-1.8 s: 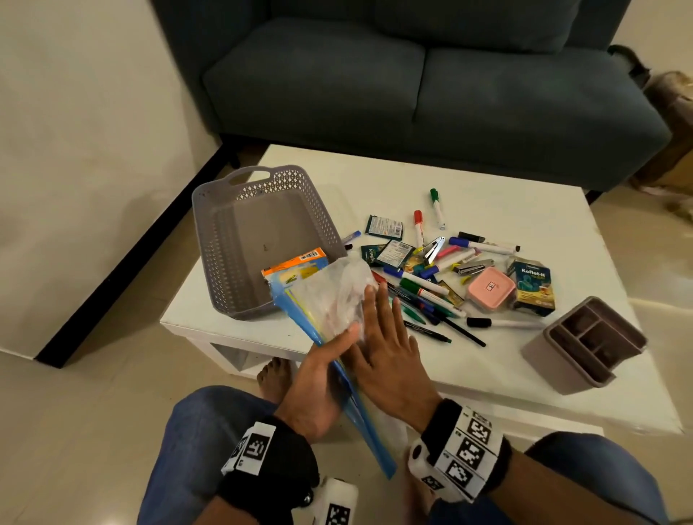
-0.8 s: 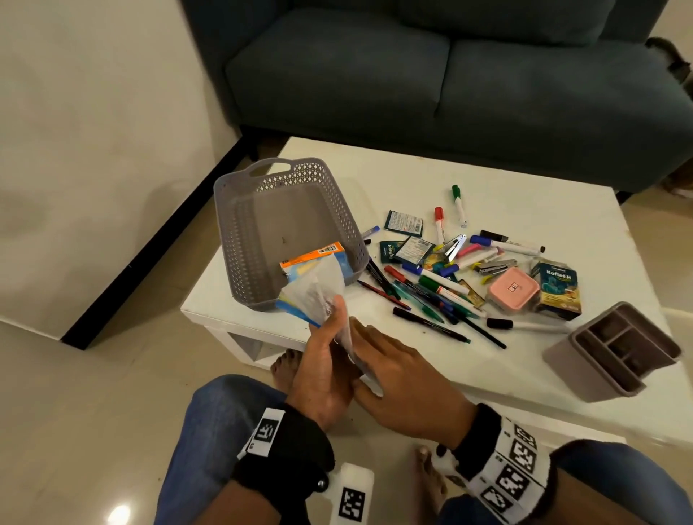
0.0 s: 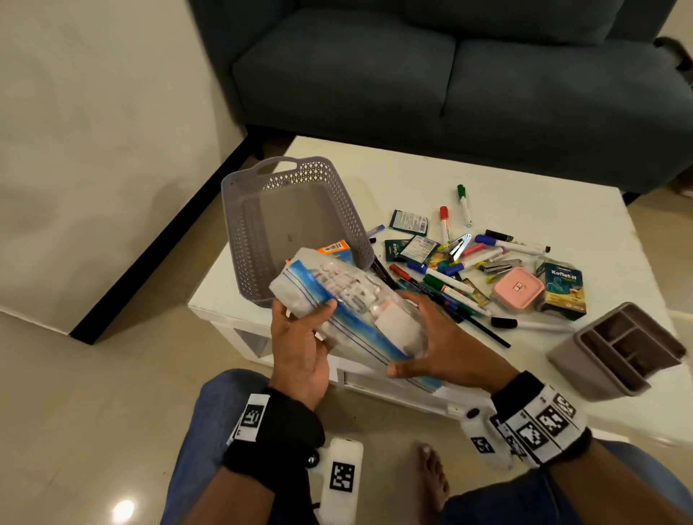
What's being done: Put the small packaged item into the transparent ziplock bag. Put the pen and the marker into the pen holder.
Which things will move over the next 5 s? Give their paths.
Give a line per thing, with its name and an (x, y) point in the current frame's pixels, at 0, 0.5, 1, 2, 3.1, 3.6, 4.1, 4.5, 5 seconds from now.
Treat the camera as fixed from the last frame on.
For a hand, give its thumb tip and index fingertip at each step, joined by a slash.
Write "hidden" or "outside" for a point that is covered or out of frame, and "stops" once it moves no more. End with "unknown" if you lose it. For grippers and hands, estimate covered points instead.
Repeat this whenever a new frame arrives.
transparent ziplock bag with blue seal: (355, 314) (328, 305) (354, 317) (287, 200) (292, 182) (291, 202) stops
mauve pen holder with compartments: (617, 352) (617, 352) (617, 352) (617, 352) (617, 352) (617, 352) (617, 352) (617, 352) (631, 337)
black pen with red cap: (413, 283) (413, 283) (413, 283) (413, 283) (413, 283) (413, 283) (413, 283) (392, 276) (420, 288)
left hand: (338, 306)/(311, 278) (301, 300)/(267, 288) (331, 331)/(339, 298) (234, 196)/(238, 193) (308, 200)/(305, 194) (392, 289)/(387, 279) (408, 299)/(402, 290) (413, 271)/(410, 286) (433, 277)/(431, 285)
right hand: (385, 373)/(397, 288) (385, 334)/(360, 312) (395, 304)/(384, 302) (342, 179)/(330, 173) (364, 180)/(358, 167) (422, 295)/(418, 277) (435, 292)/(429, 283) (412, 302)/(413, 291) (567, 363)/(586, 326)

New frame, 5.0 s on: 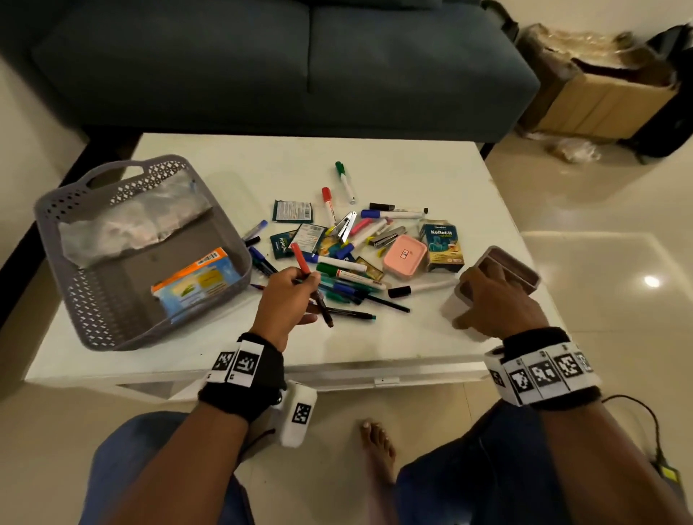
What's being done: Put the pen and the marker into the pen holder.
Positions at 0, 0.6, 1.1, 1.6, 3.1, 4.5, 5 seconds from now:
mauve pen holder with compartments: (498, 284) (443, 299) (426, 300) stops
black pen with red cap: (312, 284) (294, 304) (292, 336) (283, 317) (358, 243) (377, 269) (365, 271)
white marker with green cap: (346, 276) (346, 276) (346, 276) (346, 276) (390, 234) (411, 269) (408, 270)
white marker with blue cap: (336, 263) (336, 263) (336, 263) (315, 261) (398, 222) (412, 275) (412, 279)
left hand: (317, 272)/(319, 279) (301, 300)/(298, 294) (291, 319)/(261, 280) (283, 315)/(248, 271) (373, 251)/(376, 230) (395, 274)/(396, 263) (381, 274)/(386, 257)
right hand: (454, 322)/(464, 282) (406, 310)/(407, 281) (328, 299)/(342, 269) (337, 278)/(332, 255) (384, 262)/(388, 258) (411, 283)/(401, 259) (407, 295)/(403, 253)

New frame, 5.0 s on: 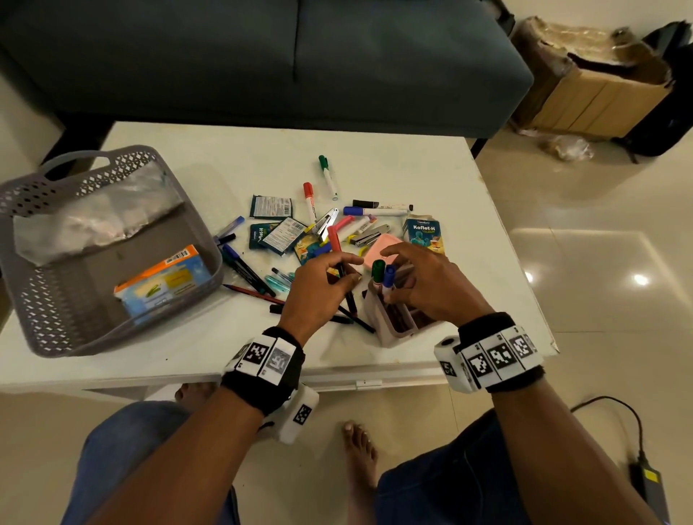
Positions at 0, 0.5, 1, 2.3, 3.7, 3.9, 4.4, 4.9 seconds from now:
black pen with red cap: (343, 271) (365, 280) (388, 269) hidden (369, 308) stops
white marker with blue cap: (389, 280) (385, 288) (385, 288) (388, 279) (393, 306) stops
thin dark red pen: (256, 294) (256, 294) (256, 294) (256, 294) (277, 323) stops
dark pen with blue cap: (247, 270) (247, 270) (247, 270) (247, 270) (249, 258) (256, 263) (264, 257) (254, 252)
dark pen with green cap: (243, 274) (243, 274) (243, 274) (243, 274) (241, 260) (244, 255) (258, 261) (233, 259)
left hand: (357, 274)/(363, 257) (376, 299)/(364, 252) (377, 303)/(373, 276) (386, 273)/(386, 258) (272, 292)/(263, 286) (272, 291)/(262, 279) (272, 279)/(252, 267) (270, 280)/(260, 276)
right hand: (384, 297)/(381, 253) (363, 255)/(369, 232) (385, 267)/(389, 255) (391, 293)/(399, 280) (303, 286)/(300, 268) (316, 301)/(317, 281) (307, 286)/(311, 270) (310, 255)/(313, 244)

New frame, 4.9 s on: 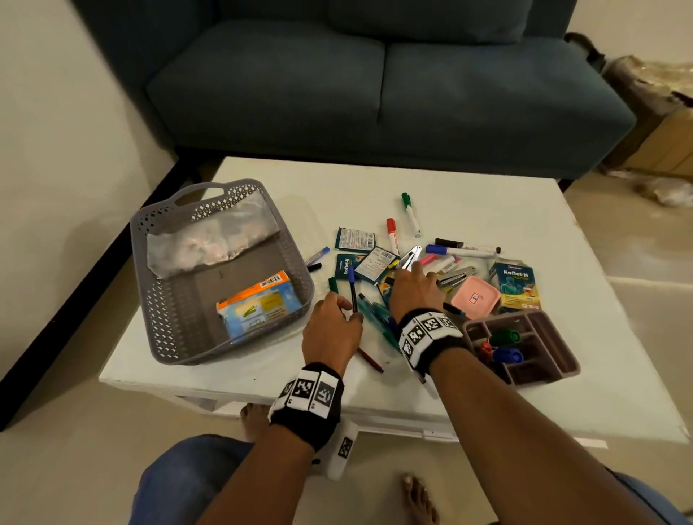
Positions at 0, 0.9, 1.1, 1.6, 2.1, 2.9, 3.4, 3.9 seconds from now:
white marker with blue cap: (435, 265) (367, 301) (375, 286) (351, 293) (353, 291) (342, 288) (338, 294) (339, 295)
black pen: hidden (369, 271) (380, 271) (350, 273) (353, 275) (325, 253) (314, 260) (316, 259)
white marker with blue cap: (460, 251) (460, 251) (460, 251) (460, 251) (447, 235) (348, 276) (341, 283) (344, 286)
white marker with black cap: (466, 245) (466, 245) (466, 245) (466, 245) (455, 230) (370, 289) (357, 296) (361, 298)
white marker with red cap: (392, 235) (392, 235) (392, 235) (392, 235) (392, 235) (392, 235) (393, 219) (401, 202)
left hand: (360, 310)/(351, 305) (379, 290)/(386, 266) (390, 279)/(399, 277) (363, 267)/(371, 263) (369, 263)/(373, 273) (354, 259)/(357, 262) (345, 263)/(349, 262) (347, 266)/(351, 266)
right hand: (399, 288)/(402, 277) (365, 275)/(361, 267) (379, 269)/(380, 273) (455, 233)/(453, 216) (455, 245)/(450, 225) (380, 244)/(379, 239) (388, 224)/(390, 205) (397, 197)/(409, 193)

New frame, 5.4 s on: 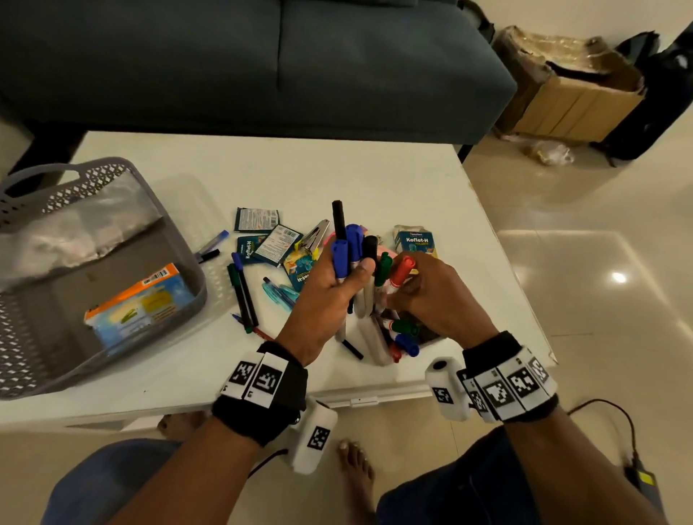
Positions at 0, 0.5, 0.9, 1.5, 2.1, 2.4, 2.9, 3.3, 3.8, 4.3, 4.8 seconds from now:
black pen with red cap: (392, 346) (392, 346) (392, 346) (392, 346) (392, 346) (392, 346) (393, 346) (432, 294) (446, 266) (440, 257) (440, 257)
white marker with blue cap: (403, 341) (403, 341) (403, 341) (399, 321) (394, 298) (395, 297) (391, 320) (391, 320) (391, 320) (400, 343) (395, 296)
white marker with blue cap: (341, 279) (360, 279) (362, 281) (337, 271) (347, 279) (346, 275) (335, 273) (324, 265) (317, 251) (311, 254) (324, 264)
black pen: (340, 232) (365, 239) (365, 244) (334, 233) (348, 243) (345, 238) (333, 236) (319, 228) (306, 209) (300, 212) (309, 219)
white marker with blue cap: (356, 265) (374, 266) (374, 268) (346, 258) (357, 266) (355, 260) (344, 262) (332, 253) (327, 243) (321, 245) (336, 256)
white marker with black cap: (368, 275) (385, 272) (383, 274) (355, 276) (368, 273) (365, 267) (353, 287) (342, 279) (343, 261) (335, 264) (356, 267)
left hand: (369, 261)/(367, 235) (388, 272)/(384, 254) (385, 274)/(379, 253) (360, 258)/(356, 245) (371, 271)/(368, 261) (369, 266)/(366, 252) (357, 263)/(353, 247) (345, 254)/(341, 240) (340, 236)/(341, 226) (333, 238)/(333, 227) (349, 246)/(343, 236)
right hand: (382, 299)/(392, 282) (412, 303)/(398, 266) (383, 379)/(394, 287) (387, 291)/(392, 279) (384, 296)/(396, 286) (385, 314)/(395, 282) (386, 382)/(398, 342) (443, 286)/(444, 280) (439, 261)/(443, 246) (394, 387)/(388, 344) (392, 297)/(401, 277)

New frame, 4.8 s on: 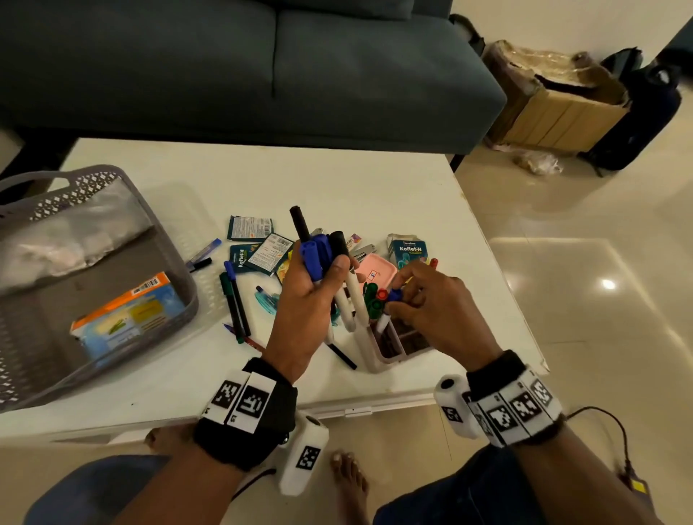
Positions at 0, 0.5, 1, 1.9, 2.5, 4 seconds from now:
white marker with blue cap: (317, 275) (358, 302) (354, 300) (360, 312) (373, 324) (407, 301)
black pen: (302, 229) (357, 264) (369, 281) (387, 287) (400, 297) (394, 343)
white marker with blue cap: (329, 266) (370, 288) (372, 320) (375, 385) hidden hidden
white marker with black cap: (350, 278) (386, 307) (389, 316) hidden hidden hidden
left hand: (342, 257)/(337, 247) (388, 290)/(381, 279) (380, 290)/(387, 269) (390, 307)/(388, 298) (408, 325)/(394, 303) (373, 316)/(381, 266)
right hand: (386, 308)/(395, 287) (390, 315)/(393, 285) (388, 313)/(386, 289) (393, 290)/(391, 273) (396, 297)/(399, 284) (402, 312)/(410, 280)

